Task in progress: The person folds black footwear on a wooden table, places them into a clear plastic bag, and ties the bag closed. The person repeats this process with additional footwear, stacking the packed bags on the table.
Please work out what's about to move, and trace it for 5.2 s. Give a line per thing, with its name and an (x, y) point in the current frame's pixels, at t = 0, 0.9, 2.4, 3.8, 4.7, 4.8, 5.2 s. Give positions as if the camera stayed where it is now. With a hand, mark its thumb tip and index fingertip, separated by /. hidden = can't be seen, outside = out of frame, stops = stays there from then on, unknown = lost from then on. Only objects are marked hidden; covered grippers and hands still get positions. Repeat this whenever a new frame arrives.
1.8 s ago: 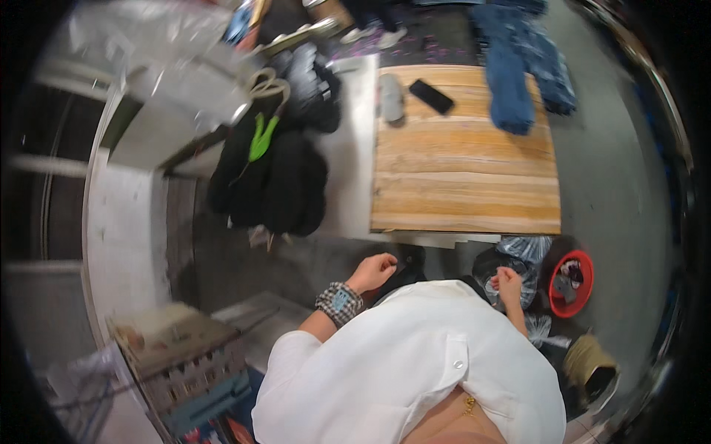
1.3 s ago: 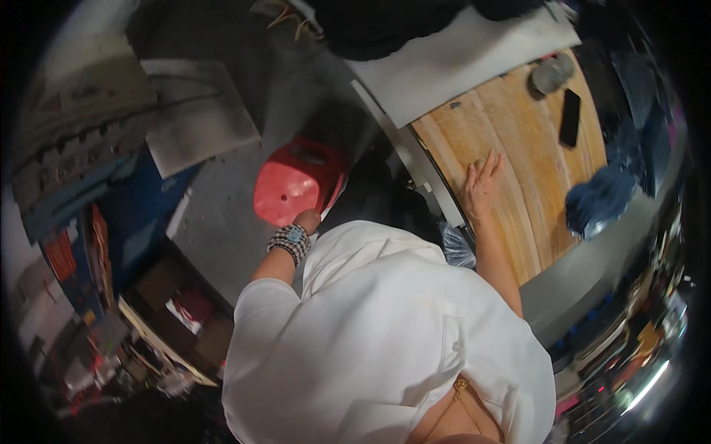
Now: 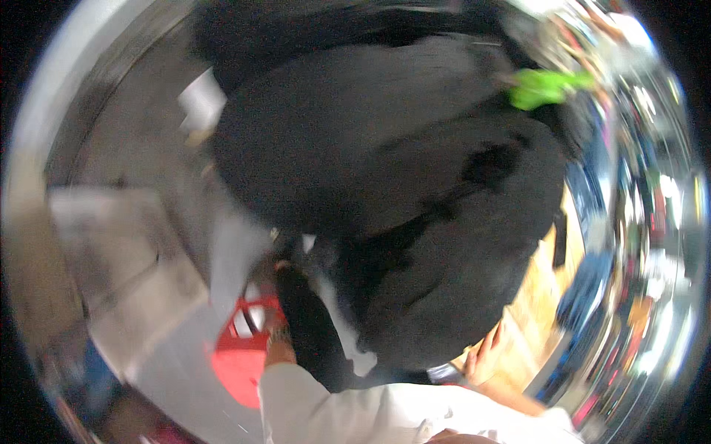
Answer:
red plastic stool: (247, 350) hidden (344, 313) hidden hidden hidden hidden
stack of black rubber sole rims: (378, 128) (378, 128) (378, 128) (378, 128) (513, 201) (522, 279) (519, 341)
left hand: (285, 318)/(277, 303) (303, 256)/(303, 245) (280, 276)/(286, 269) (391, 297)/(460, 269) (611, 366)/(642, 296) (620, 411)/(630, 358) (513, 409)/(536, 350)
right hand: (469, 352)/(494, 326) (455, 350)/(478, 325) (452, 354)/(480, 349) (466, 344)/(487, 334) (475, 360)/(537, 368) (473, 385)/(532, 401) (510, 387)/(545, 383)

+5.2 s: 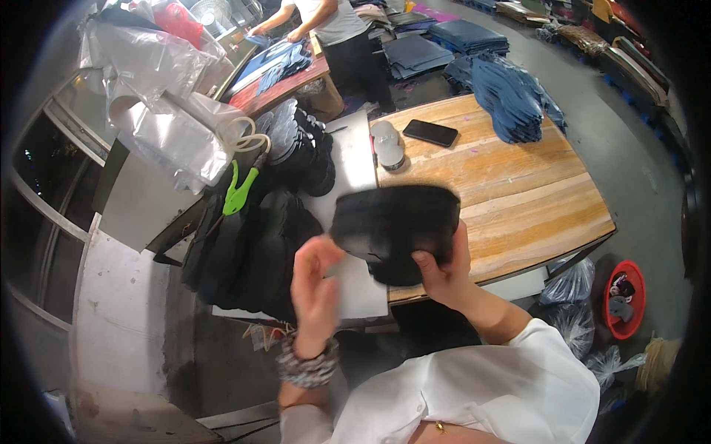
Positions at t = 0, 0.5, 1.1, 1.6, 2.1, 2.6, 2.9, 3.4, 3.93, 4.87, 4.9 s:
stack of black rubber sole rims: (396, 228) (431, 205) (444, 229) (407, 251) (391, 265) (380, 244) (390, 252) (402, 239) (343, 285) (458, 207) (459, 206)
bunch of jagged black rubber cutouts: hidden hidden hidden hidden hidden hidden hidden hidden (527, 303) (556, 263) (556, 266)
left hand: (329, 270)/(328, 233) (430, 228)/(421, 205) (437, 252)/(413, 223) (401, 273)/(403, 250) (377, 270)/(377, 256) (389, 254)/(368, 248) (380, 270)/(370, 261) (392, 274)/(376, 259) (324, 263)/(337, 263) (431, 180)/(438, 189) (432, 183)/(437, 189)
right hand: (411, 255)/(434, 210) (465, 215)/(463, 176) (474, 236)/(462, 211) (446, 236)/(438, 228) (416, 228)/(422, 217) (417, 271)/(432, 248) (411, 254)/(413, 261) (420, 252)/(415, 247) (537, 250)/(525, 278) (575, 253)/(564, 243) (574, 255)/(566, 247)

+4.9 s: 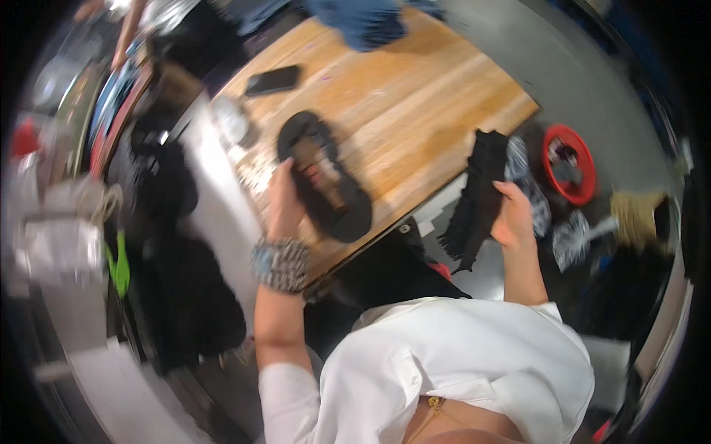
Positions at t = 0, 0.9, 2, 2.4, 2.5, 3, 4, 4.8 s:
stack of black rubber sole rims: hidden hidden hidden (173, 307) (173, 307) (173, 307) (253, 316) hidden
bunch of jagged black rubber cutouts: (475, 200) (642, 234) hidden hidden hidden hidden hidden hidden
left hand: (285, 159)/(295, 161) (239, 202)/(226, 185) (224, 332)/(220, 321) (182, 367)/(160, 360) (198, 346)/(170, 337) (195, 337)/(171, 331) (187, 356)/(193, 322) (283, 199)/(251, 184)
right hand: (496, 179)/(483, 172) (657, 228)/(655, 225) (506, 171)/(498, 163) (331, 216)/(324, 215) (312, 235)/(306, 234) (320, 239)/(315, 239) (255, 319)/(233, 313) (244, 243)/(249, 206)

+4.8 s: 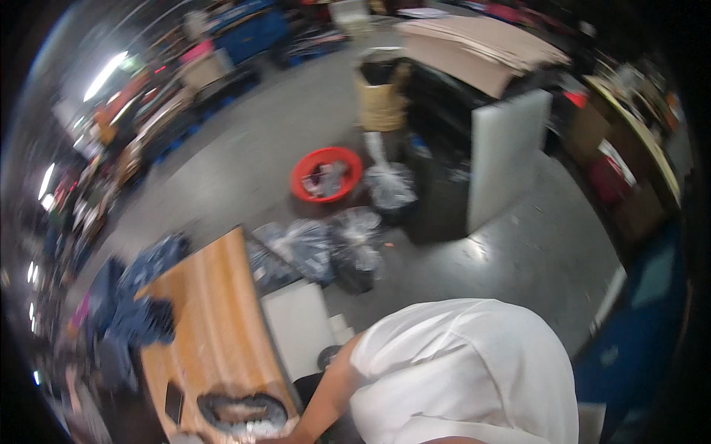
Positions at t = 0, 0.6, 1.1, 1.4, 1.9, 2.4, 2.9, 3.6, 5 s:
stack of black rubber sole rims: hidden hidden (259, 415) (281, 427) (247, 421) (251, 413) (254, 406) outside outside
left hand: (240, 439)/outside (230, 420)/(214, 429) (287, 433)/outside (311, 435)/outside (266, 409)/(242, 423) (239, 364)/(213, 368) (282, 430)/(255, 437) outside outside
right hand: outside outside/(216, 434) (270, 391)/(256, 401) (291, 390)/(270, 405) (267, 432)/(230, 410) (231, 380)/(235, 361) (241, 381)/(232, 361) outside (197, 277)/(210, 283)

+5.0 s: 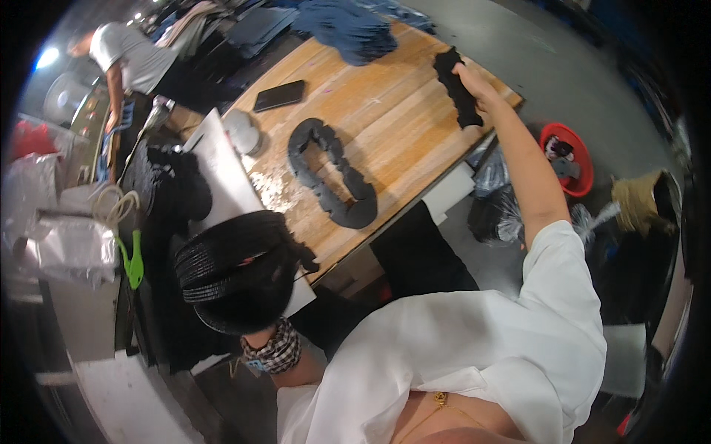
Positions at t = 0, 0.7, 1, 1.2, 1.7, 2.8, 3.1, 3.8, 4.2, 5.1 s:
stack of black rubber sole rims: (239, 270) (327, 171) (333, 173) (335, 173) (338, 174) (335, 173) (326, 178) (332, 170) stops
stack of black rubber sole rims: hidden hidden hidden hidden hidden (201, 294) (201, 294) (201, 294) (201, 294) (251, 301)
left hand: (199, 300)/(203, 255) (289, 154)/(304, 159) (312, 185)/(283, 174) (329, 190)/(298, 174) (330, 192)/(298, 174) (330, 198)/(308, 187) (321, 214)/(285, 199) (232, 321)/(206, 307) (221, 325)/(201, 303) (187, 341)/(174, 299)
right hand: (452, 65)/(448, 80) (373, 155)/(372, 139) (349, 170)/(355, 154) (353, 167)/(358, 159) (352, 165)/(358, 156) (361, 201)/(356, 154) (373, 172)/(374, 140) (295, 260)/(284, 246) (290, 263)/(282, 255) (245, 305)/(224, 267)

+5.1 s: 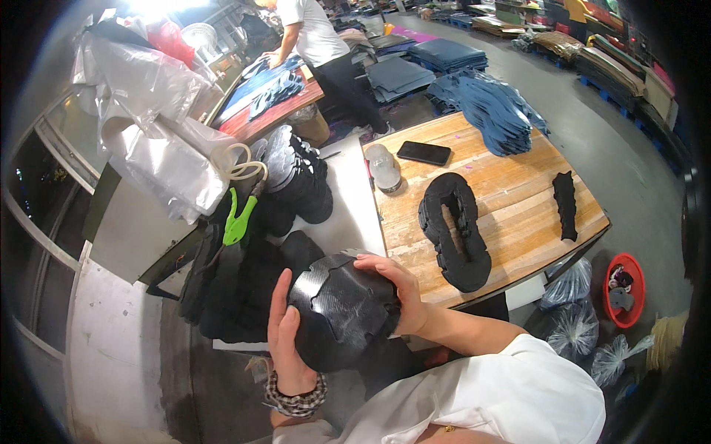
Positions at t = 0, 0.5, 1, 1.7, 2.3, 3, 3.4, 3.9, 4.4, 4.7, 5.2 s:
stack of black rubber sole rims: (342, 311) (365, 248) (364, 274) (359, 282) (347, 254) (308, 276) (426, 228) (446, 227) stops
bunch of jagged black rubber cutouts: hidden hidden hidden hidden hidden (586, 308) (587, 259) (582, 256) (575, 199) (564, 202) (565, 199)
left hand: (291, 314)/(290, 271) (357, 275)/(337, 254) (353, 303)/(329, 279) (336, 306)/(347, 279) (342, 287)/(334, 269) (272, 268)/(294, 264) (386, 196)/(415, 207) (425, 191)/(433, 202) (409, 218)/(392, 201) (414, 245)/(405, 224) (422, 238)/(414, 226)
right hand: (357, 309)/(371, 267) (381, 249)/(380, 238) (391, 268)/(376, 237) (379, 256)/(389, 247) (381, 277)/(384, 276) (600, 302)/(581, 304) (604, 248)/(584, 251) (592, 246)/(586, 239) (578, 190)/(577, 187) (567, 192)/(577, 191) (459, 251)/(468, 221)

